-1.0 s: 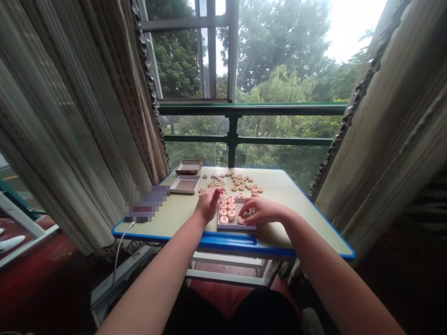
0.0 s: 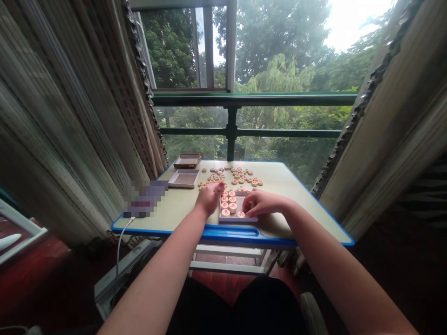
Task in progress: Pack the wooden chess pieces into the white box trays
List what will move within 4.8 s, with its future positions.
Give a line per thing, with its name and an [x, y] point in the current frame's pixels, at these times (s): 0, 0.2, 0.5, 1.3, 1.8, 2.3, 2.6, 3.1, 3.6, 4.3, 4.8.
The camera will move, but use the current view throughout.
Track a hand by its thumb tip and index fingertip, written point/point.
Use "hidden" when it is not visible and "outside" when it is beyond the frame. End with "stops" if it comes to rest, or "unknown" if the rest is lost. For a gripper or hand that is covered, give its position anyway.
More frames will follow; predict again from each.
round wooden chess piece with red character: hidden hidden hidden [261, 183] [261, 183] [262, 183] [261, 185] [259, 183] [246, 189] [242, 206] [233, 210]
left hand: [223, 182]/[224, 193] [224, 182]/[224, 193] [223, 182]/[224, 192] [221, 180]/[222, 187] [218, 185]/[219, 189] [210, 195]/[218, 188] [209, 195]/[217, 189] [209, 195]/[217, 189] [213, 192]/[219, 190] [215, 190]/[219, 190] [217, 187]/[219, 189]
right hand: [247, 216]/[245, 213] [244, 216]/[245, 212] [240, 215]/[245, 211] [266, 176]/[265, 174] [260, 182]/[258, 182] [262, 184]/[262, 182] [259, 183]/[261, 179] [258, 183]/[257, 182] [248, 192]/[245, 187] [244, 210]/[242, 205] [235, 218]/[233, 211]

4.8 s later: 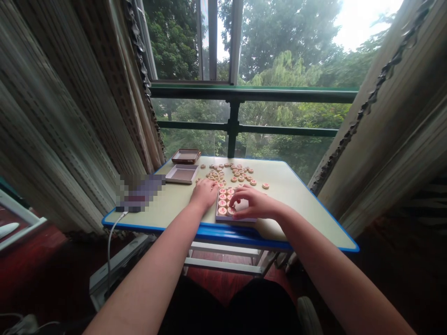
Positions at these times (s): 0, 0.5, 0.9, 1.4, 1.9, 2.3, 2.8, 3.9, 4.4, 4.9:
left hand: [216, 184]/[217, 187] [217, 184]/[217, 186] [215, 182]/[217, 186] [214, 182]/[217, 186] [214, 182]/[218, 183] [225, 187]/[226, 188] [224, 186]/[224, 188] [204, 171]/[213, 168] [215, 174]/[220, 175] [214, 176]/[225, 174]
right hand: [233, 218]/[231, 210] [232, 217]/[231, 209] [232, 219]/[231, 211] [242, 185]/[240, 180] [265, 181]/[260, 179] [255, 196]/[254, 195] [255, 193]/[251, 194] [253, 171]/[247, 173] [252, 173]/[246, 176] [239, 180]/[233, 180]

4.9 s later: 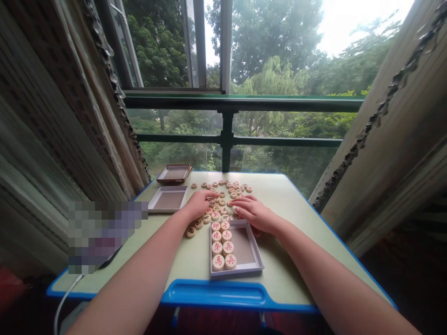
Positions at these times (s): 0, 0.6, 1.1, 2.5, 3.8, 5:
left hand: [207, 201]/[219, 196] [220, 205]/[225, 204] [222, 207]/[224, 206] [207, 220]/[205, 216] [200, 201]/[203, 199] [194, 236]/[185, 235]
right hand: [237, 208]/[229, 206] [233, 211]/[226, 214] [239, 205]/[236, 207] [244, 208]/[238, 211] [260, 201]/[264, 205] [260, 218]/[265, 220]

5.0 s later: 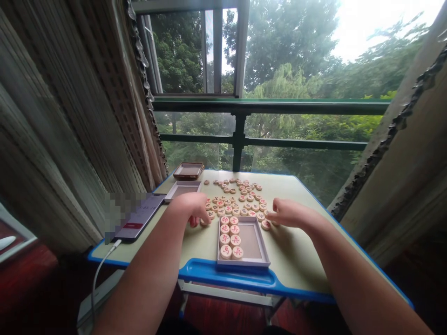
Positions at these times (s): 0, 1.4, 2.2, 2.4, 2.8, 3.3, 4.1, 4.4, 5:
round wooden chess piece with black character: [204, 221] [250, 198] [255, 226] stops
round wooden chess piece with black character: hidden hidden hidden hidden hidden hidden [221, 209] [223, 207] [245, 203]
left hand: [208, 223]/[200, 222] [250, 197]/[246, 201] [244, 188]/[239, 195] [244, 190]/[238, 196] [240, 189]/[233, 197] [219, 205]/[208, 209] [224, 211]/[217, 210] [229, 207]/[222, 208] [248, 203]/[243, 208]
right hand: [270, 213]/[275, 215] [251, 203]/[248, 195] [255, 231]/[253, 230] [255, 230]/[254, 228] [256, 228]/[252, 226] [254, 222]/[255, 224] [254, 215]/[255, 220] [253, 214]/[254, 219] [246, 208]/[250, 208]

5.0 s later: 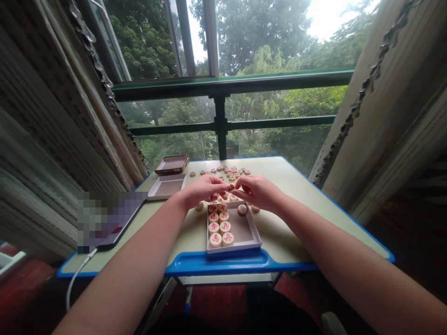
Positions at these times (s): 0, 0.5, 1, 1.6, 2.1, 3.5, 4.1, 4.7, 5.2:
round wooden chess piece with black character: [231, 187] [232, 183] [234, 195] [233, 193] [235, 193] [241, 198] [241, 207] [233, 214] [240, 208]
right hand: [233, 192]/[237, 192] [236, 190]/[234, 180] [242, 195]/[240, 195] [237, 189]/[234, 191] [237, 191]/[235, 189] [244, 201]/[239, 195] [243, 211]/[241, 204] [239, 218]/[232, 212] [240, 213]/[239, 208]

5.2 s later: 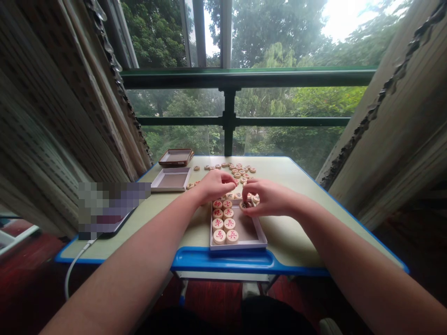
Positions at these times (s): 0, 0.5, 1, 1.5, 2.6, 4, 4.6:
left hand: [234, 186]/[237, 188] [235, 187]/[237, 189] [234, 187]/[237, 190] [240, 199]/[245, 202] [240, 188]/[241, 190] [231, 184]/[230, 184] [229, 187]/[230, 188]
right hand: [245, 211]/[244, 206] [248, 209]/[251, 203] [247, 208]/[249, 204] [248, 207]/[248, 201] [247, 187]/[249, 184] [267, 175]/[267, 178] [268, 175]/[269, 179]

